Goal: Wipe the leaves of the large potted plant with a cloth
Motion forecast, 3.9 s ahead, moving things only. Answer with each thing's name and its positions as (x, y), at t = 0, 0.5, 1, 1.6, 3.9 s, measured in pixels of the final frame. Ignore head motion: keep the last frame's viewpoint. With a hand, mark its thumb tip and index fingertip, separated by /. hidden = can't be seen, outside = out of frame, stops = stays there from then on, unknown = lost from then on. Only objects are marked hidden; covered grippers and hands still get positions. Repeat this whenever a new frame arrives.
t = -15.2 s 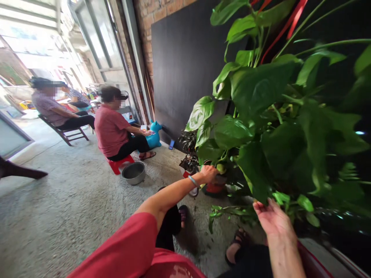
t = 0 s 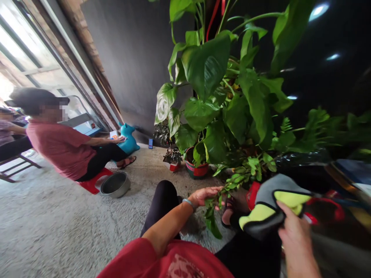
grey and yellow cloth: (274, 205) (256, 202) (240, 200) (226, 209) (235, 196)
left hand: (216, 193)/(225, 189) (210, 185)/(218, 185) (212, 194)/(216, 189) (201, 185)/(210, 195) (213, 173)/(210, 155)

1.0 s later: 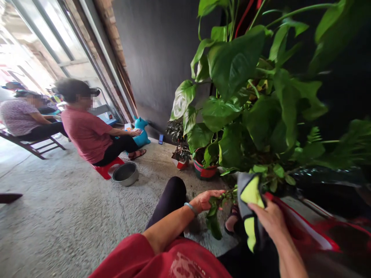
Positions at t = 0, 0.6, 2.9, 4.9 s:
grey and yellow cloth: (251, 208) (235, 216) (248, 204) (218, 159)
left hand: (220, 197)/(225, 193) (210, 187)/(218, 198) (225, 177)/(223, 158) (202, 149)/(199, 153)
right hand: (253, 202)/(254, 197) (236, 201)/(233, 193) (252, 183)/(259, 181) (215, 157)/(221, 148)

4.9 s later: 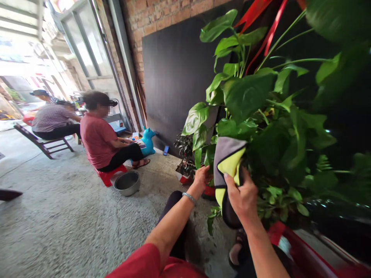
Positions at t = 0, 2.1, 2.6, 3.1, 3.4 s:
grey and yellow cloth: (230, 178) (242, 213) (267, 242) (297, 230) (326, 218)
left hand: (211, 165)/(208, 169) (215, 174)/(216, 166) (216, 190)/(219, 184) (226, 185)/(230, 178) (222, 186)/(229, 174)
right hand: (228, 175)/(232, 167) (238, 196)/(238, 193) (270, 245)/(270, 246) unknown

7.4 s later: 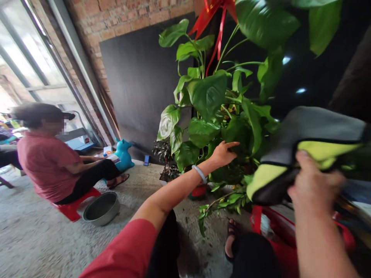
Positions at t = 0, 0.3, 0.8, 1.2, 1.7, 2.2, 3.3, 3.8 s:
grey and yellow cloth: (301, 151) (277, 182) (271, 185) (267, 187) (257, 194) (237, 215) (211, 206) (233, 153)
left hand: (234, 157)/(238, 145) (229, 161)/(228, 147) (215, 150)/(217, 141) (218, 160)/(219, 148) (217, 160)/(218, 147) (195, 164)/(200, 157) unknown
right hand: (289, 153)/(298, 154) (275, 161)/(280, 161) unknown

